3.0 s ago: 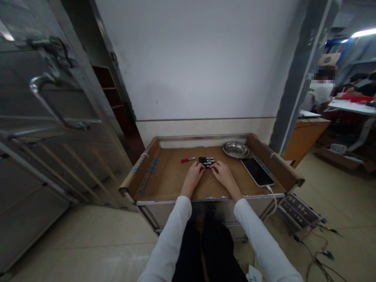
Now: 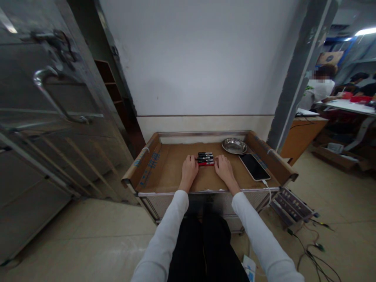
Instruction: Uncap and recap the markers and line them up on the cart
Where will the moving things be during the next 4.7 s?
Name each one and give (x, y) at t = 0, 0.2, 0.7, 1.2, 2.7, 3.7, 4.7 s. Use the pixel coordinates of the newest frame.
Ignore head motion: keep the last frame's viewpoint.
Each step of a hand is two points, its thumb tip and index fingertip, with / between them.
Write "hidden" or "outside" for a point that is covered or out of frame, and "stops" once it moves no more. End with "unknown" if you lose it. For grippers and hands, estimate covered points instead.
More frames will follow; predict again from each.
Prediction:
left hand: (195, 162)/(197, 160) (191, 161)/(193, 158) (189, 158)/(191, 155) (199, 163)/(203, 161) (204, 157)/(205, 155) (205, 159)/(205, 156) (206, 161)/(206, 159)
right hand: (217, 162)/(215, 161) (220, 163)/(218, 161) (219, 157)/(218, 156) (213, 163)/(210, 164) (208, 156)/(206, 155) (213, 155)/(210, 154) (217, 157)/(212, 152)

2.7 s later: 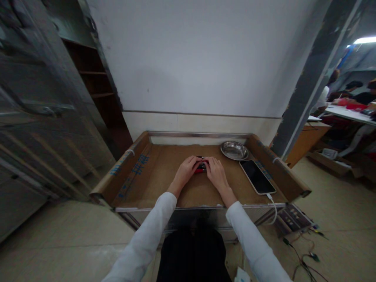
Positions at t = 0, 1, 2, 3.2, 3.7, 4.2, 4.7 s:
small red marker cap: hidden hidden (158, 175) (165, 174) (208, 159) (208, 160) (202, 158)
left hand: (200, 164)/(202, 162) (201, 166)/(202, 162) (202, 169)/(203, 166) (152, 166)/(157, 163) (171, 164)/(172, 166) (196, 155)/(196, 154) (199, 159)/(198, 158)
right hand: (206, 163)/(203, 161) (211, 162)/(208, 159) (215, 164)/(210, 157) (167, 176)/(166, 176) (210, 161)/(208, 160) (211, 160)/(210, 161) (208, 163)/(202, 159)

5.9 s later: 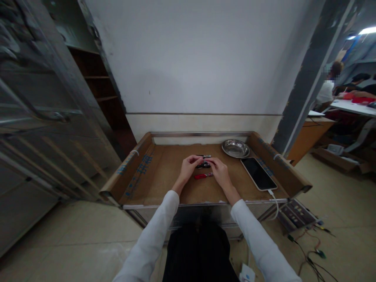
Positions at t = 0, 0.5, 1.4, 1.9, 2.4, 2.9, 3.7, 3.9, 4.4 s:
red marker: (203, 176) (203, 176) (203, 164) (186, 159) (180, 159) stops
left hand: (202, 159)/(202, 159) (205, 161)/(203, 161) (205, 164)/(205, 162) (193, 159)/(194, 157) (194, 164)/(197, 160) (200, 168)/(203, 168) (203, 169)/(205, 167) (203, 168)/(205, 162) (203, 167)/(202, 166)
right hand: (210, 162)/(205, 161) (208, 163)/(204, 161) (213, 163)/(207, 160) (209, 167)/(202, 158) (210, 168)/(208, 167) (208, 167)/(208, 168) (205, 169)/(204, 167) (208, 166)/(206, 165) (213, 163)/(211, 162)

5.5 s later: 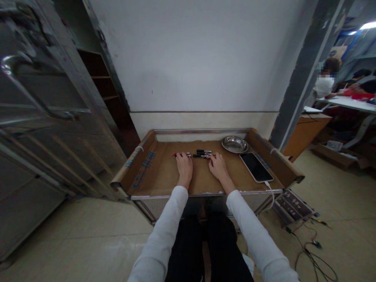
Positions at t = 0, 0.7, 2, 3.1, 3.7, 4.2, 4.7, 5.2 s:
black marker: (201, 157) (203, 156) (204, 157) (201, 159) (199, 159) (184, 158) stops
left hand: (187, 157)/(187, 155) (198, 161)/(200, 158) (202, 160)/(203, 160) (202, 161)/(201, 160) (202, 159)/(203, 157) (187, 158)/(187, 156) (187, 157)/(186, 156) (188, 161)/(191, 160)
right hand: (211, 161)/(208, 158) (209, 162)/(208, 160) (210, 157)/(208, 158) (214, 157)/(212, 157) (209, 162)/(202, 152) (212, 161)/(207, 155) (213, 160)/(210, 157) (212, 161)/(210, 160)

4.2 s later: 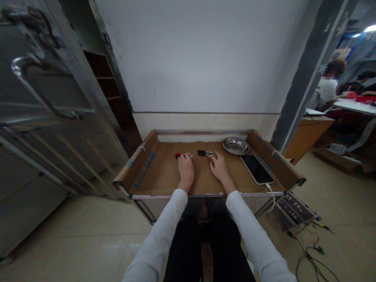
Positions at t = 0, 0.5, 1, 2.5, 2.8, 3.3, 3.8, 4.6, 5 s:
black marker: (206, 154) (206, 154) (206, 154) (206, 154) (206, 156) (204, 163) (201, 159) (182, 161) (182, 161)
left hand: (187, 159)/(188, 157) (187, 158)/(187, 157) (189, 162)/(192, 161) (205, 160)/(206, 160) (206, 160)/(208, 154) (207, 163)/(205, 162) (204, 160)/(204, 159) (197, 162)/(199, 158) (201, 157)/(203, 156)
right hand: (212, 162)/(208, 156) (213, 162)/(210, 158) (213, 162)/(211, 161) (209, 163)/(208, 161) (211, 160)/(210, 159) (216, 161)/(215, 160) (211, 163)/(206, 151) (208, 156)/(206, 155) (211, 157)/(210, 156)

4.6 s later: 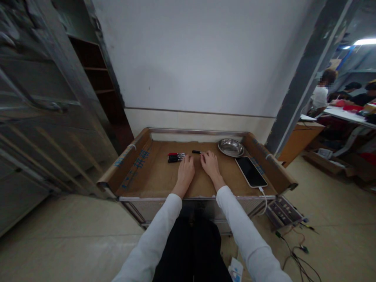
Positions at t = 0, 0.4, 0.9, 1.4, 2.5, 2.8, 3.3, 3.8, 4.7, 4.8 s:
black marker: (199, 152) (200, 153) (200, 153) (200, 153) (197, 160) (192, 161) (178, 162) stops
left hand: (191, 164)/(194, 160) (196, 158)/(198, 158) (197, 159)/(200, 159) (197, 159)/(199, 159) (197, 164)/(197, 161) (193, 163)/(194, 160) (179, 165)/(179, 162) (196, 166)/(201, 162) stops
right hand: (203, 158)/(201, 156) (207, 159)/(205, 157) (205, 160)/(203, 159) (204, 160)/(203, 160) (208, 162)/(207, 161) (200, 167)/(198, 154) (204, 166)/(203, 162) stops

